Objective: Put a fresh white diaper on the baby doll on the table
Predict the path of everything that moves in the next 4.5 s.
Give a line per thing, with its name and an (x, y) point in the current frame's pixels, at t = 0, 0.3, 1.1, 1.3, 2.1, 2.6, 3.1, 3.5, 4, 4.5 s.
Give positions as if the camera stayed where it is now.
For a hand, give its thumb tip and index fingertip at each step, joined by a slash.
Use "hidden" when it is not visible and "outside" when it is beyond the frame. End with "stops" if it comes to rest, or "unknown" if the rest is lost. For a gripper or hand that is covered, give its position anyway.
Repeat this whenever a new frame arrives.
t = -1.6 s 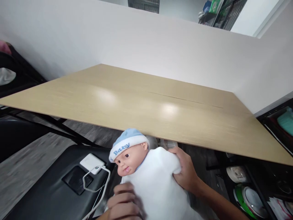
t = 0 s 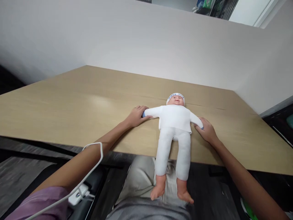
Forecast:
baby doll in white clothes: (175, 126) (175, 116) (171, 106) (171, 106) (172, 103) stops
white disposable diaper: (167, 172) (167, 172) (167, 172) (167, 172) (167, 172) (171, 181) outside (169, 188) (161, 168) (164, 158)
left hand: (152, 117)/(149, 112) (154, 107)/(151, 102) (152, 100)/(149, 95) (151, 101)/(149, 95) (164, 186)/(159, 192) (174, 173)/(172, 175) outside/(174, 199) (164, 189)/(163, 186) (161, 200)/(159, 196) (157, 132)/(171, 125)
right hand: (195, 125)/(194, 120) (194, 115)/(192, 110) (190, 107)/(190, 101) (189, 107)/(191, 101) (184, 179)/(182, 175) (175, 169)/(174, 168) outside/(184, 199) (178, 186)/(181, 178) (161, 166)/(161, 147) (166, 163)/(159, 147)

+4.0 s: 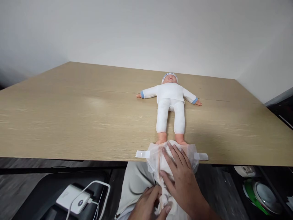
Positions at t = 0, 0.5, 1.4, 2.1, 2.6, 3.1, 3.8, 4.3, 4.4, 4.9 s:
baby doll in white clothes: (170, 99) (170, 99) (171, 97) (170, 87) (170, 86) (172, 95) (170, 98) stops
white disposable diaper: (166, 177) (166, 165) (170, 159) (173, 123) (173, 122) (173, 121) (173, 121) (172, 123) (172, 122) (174, 107)
left hand: (168, 207)/(165, 202) (158, 133)/(173, 124) (184, 121)/(193, 121) (192, 97)/(196, 85) (188, 104)/(195, 93) (169, 124)/(179, 114) (153, 127)/(165, 124) (167, 138)/(166, 123) (165, 135)/(166, 123) (169, 100)/(165, 103)
right hand: (165, 170)/(163, 150) (170, 166)/(161, 150) (168, 162)/(161, 145) (166, 110)/(162, 103) unknown

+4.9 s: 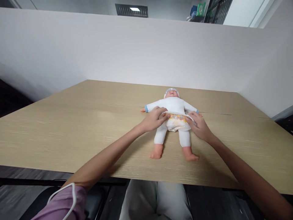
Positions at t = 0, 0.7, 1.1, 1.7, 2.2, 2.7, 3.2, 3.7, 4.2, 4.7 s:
white disposable diaper: (175, 122) (172, 120) (174, 122) (173, 123) (170, 123) (170, 120) (168, 122) stops
left hand: (170, 115)/(167, 118) (165, 106)/(161, 111) (177, 108)/(177, 107) (186, 122)/(183, 112) (183, 120)/(183, 106) (157, 113)/(158, 111) (153, 119)/(149, 120) (160, 107)/(157, 112) (165, 104)/(163, 112) (167, 116)/(164, 118)
right hand: (186, 118)/(184, 121) (181, 110)/(181, 112) (191, 123)/(195, 125) (191, 115)/(195, 122) (180, 114)/(180, 112) (183, 121)/(179, 112) (166, 112)/(172, 112) (163, 112)/(172, 112) (166, 109)/(172, 112) (172, 115)/(173, 117)

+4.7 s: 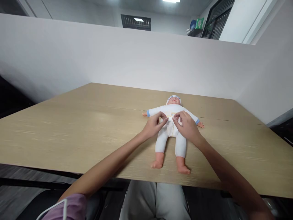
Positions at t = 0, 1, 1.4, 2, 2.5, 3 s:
left hand: (169, 120)/(166, 121) (169, 138)/(165, 137) (170, 136)/(168, 135) (168, 135)/(163, 129) unknown
right hand: (173, 119)/(174, 120) (174, 142)/(175, 138) (172, 142)/(176, 137) (177, 135)/(182, 133) (176, 134)/(178, 135) (177, 132)/(182, 133)

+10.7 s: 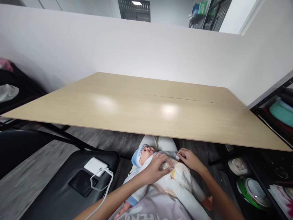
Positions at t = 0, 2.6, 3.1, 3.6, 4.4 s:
baby doll in white clothes: (165, 173) (158, 173) (155, 174) (163, 179) (173, 138)
white disposable diaper: (179, 177) (168, 142) (168, 142) hidden hidden
left hand: (174, 170)/(172, 168) (186, 196)/(183, 179) (183, 194)/(183, 179) (140, 179)/(136, 168) (155, 125)/(153, 118)
right hand: (177, 154)/(178, 158) (180, 150)/(183, 145) (165, 154)/(159, 151) (171, 152)/(170, 142) (192, 128)/(194, 125)

